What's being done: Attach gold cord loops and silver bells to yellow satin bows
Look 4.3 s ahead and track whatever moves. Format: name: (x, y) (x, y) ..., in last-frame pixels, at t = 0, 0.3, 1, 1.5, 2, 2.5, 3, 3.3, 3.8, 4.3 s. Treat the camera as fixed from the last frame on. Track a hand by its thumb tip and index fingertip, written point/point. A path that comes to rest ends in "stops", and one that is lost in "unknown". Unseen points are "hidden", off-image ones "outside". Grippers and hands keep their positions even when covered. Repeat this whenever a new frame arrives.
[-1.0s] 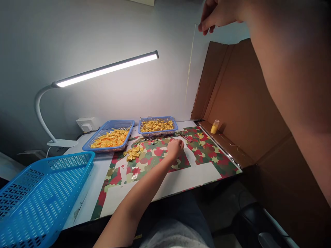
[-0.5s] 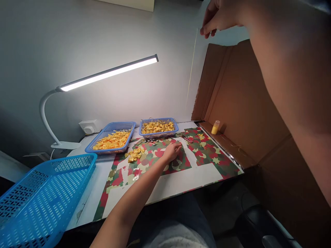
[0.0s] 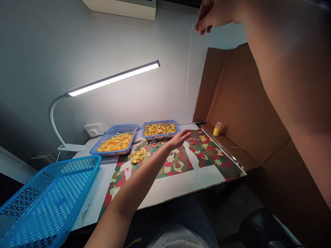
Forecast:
thin yellow thread: (188, 69) (177, 118) (126, 166) (143, 160) (163, 154) (163, 156) (166, 156) (166, 157) (166, 158) (165, 162)
left hand: (190, 133)/(191, 134) (161, 155)/(156, 166) unknown
right hand: (195, 23)/(199, 31) (197, 79)/(202, 79) (181, 143)/(182, 145) (167, 154)/(166, 152) (168, 155)/(165, 150) (167, 157)/(167, 160) (172, 155)/(171, 155) (172, 155)/(171, 156) (173, 155)/(172, 156) (171, 159)/(171, 160)

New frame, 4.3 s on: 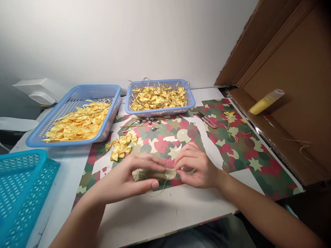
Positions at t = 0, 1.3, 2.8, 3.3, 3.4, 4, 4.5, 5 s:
thin yellow thread: (167, 176) (173, 169) (171, 168) (172, 170) (172, 170) (170, 166) stops
left hand: (162, 183)/(169, 175) (176, 171)/(175, 176) (167, 164)/(164, 176) (170, 169)/(163, 178) (169, 170)/(163, 178) (169, 164)/(166, 175) (165, 163)/(158, 176) (169, 161)/(173, 163)
right hand: (179, 168)/(178, 174) (177, 167)/(175, 172) (175, 165)/(177, 169) (175, 165)/(177, 170) (175, 166)/(177, 170) (171, 173)/(172, 164) (179, 162)/(182, 158) (180, 166)/(178, 176)

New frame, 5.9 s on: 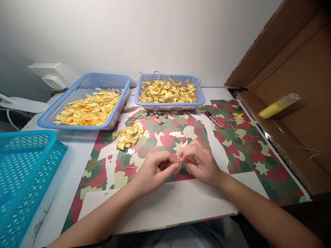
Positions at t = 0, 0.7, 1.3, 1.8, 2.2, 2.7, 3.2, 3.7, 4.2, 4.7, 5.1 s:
thin yellow thread: (179, 162) (176, 160) (176, 163) (175, 164) (176, 163) (174, 165) (175, 162) (174, 158) (173, 160) (171, 153) (173, 157)
left hand: (179, 163)/(177, 171) (176, 157)/(174, 166) (172, 157)/(169, 170) (173, 161)/(168, 175) (174, 161)/(167, 170) (173, 161)/(168, 170) (174, 158)/(169, 170) (169, 149)/(159, 163) (167, 147)/(159, 161) (170, 149)/(162, 163) (171, 152)/(165, 164)
right hand: (184, 158)/(185, 161) (178, 161)/(182, 164) (182, 160)/(183, 164) (180, 161)/(181, 164) (180, 161)/(180, 164) (176, 163)/(178, 164) (177, 160)/(178, 164) (180, 164)/(184, 168) (183, 169)/(186, 171) (175, 171)/(174, 158) (178, 163)/(178, 170)

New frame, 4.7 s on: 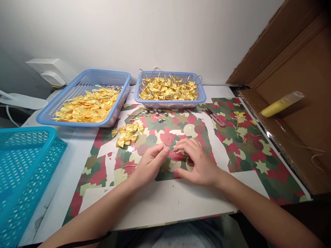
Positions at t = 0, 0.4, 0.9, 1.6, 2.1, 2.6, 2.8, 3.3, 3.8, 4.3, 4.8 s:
thin yellow thread: (171, 151) (173, 155) (176, 153) (192, 142) (206, 137) (200, 135) (198, 132) (198, 134) (198, 139) (206, 170) (205, 170)
pink thread snips: (217, 118) (217, 118) (217, 118) (217, 118) (212, 116) (225, 122) (209, 134) (204, 138) (210, 132) (196, 144) (255, 115)
left hand: (170, 147)/(161, 160) (171, 149)/(165, 162) (165, 147)/(157, 158) (194, 141)/(189, 152) (207, 135)/(202, 146) (202, 134)/(198, 143) (198, 133)/(196, 143) (198, 133)/(197, 143) (198, 134)/(197, 144) (208, 178)/(208, 182) (207, 178)/(207, 182)
right hand: (175, 169)/(174, 156) (178, 161)/(178, 168) (191, 156)/(191, 161) (199, 140)/(195, 142) (210, 118)/(212, 117) (228, 112)/(217, 121) (214, 124)/(211, 141) (203, 131)/(211, 146) (211, 122)/(212, 140) (196, 149)/(183, 139) (240, 121)/(251, 124)

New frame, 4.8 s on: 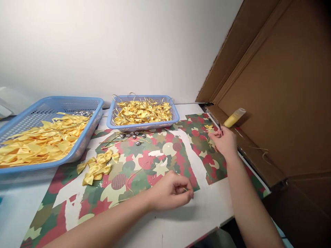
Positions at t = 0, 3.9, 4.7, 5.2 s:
thin yellow thread: (186, 190) (171, 165) (195, 172) (197, 170)
pink thread snips: (220, 128) (190, 139) stops
left hand: (189, 199)/(189, 204) (28, 246)/(35, 242) outside (132, 189)/(131, 179)

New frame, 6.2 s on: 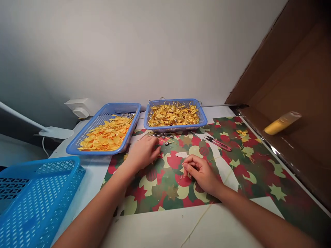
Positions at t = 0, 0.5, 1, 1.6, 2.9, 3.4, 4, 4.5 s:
thin yellow thread: (203, 215) (205, 208) (201, 209) stops
yellow satin bow: hidden (167, 155) (183, 161) (183, 163) stops
left hand: (158, 147)/(157, 148) (167, 157)/(161, 158) (183, 163)/(182, 157) (182, 165)/(183, 155) (182, 166)/(183, 157) (184, 168)/(186, 158) (184, 168)/(186, 158) (182, 165)/(184, 157)
right hand: (183, 163)/(185, 168) (185, 165)/(185, 170) (188, 167)/(188, 171) stops

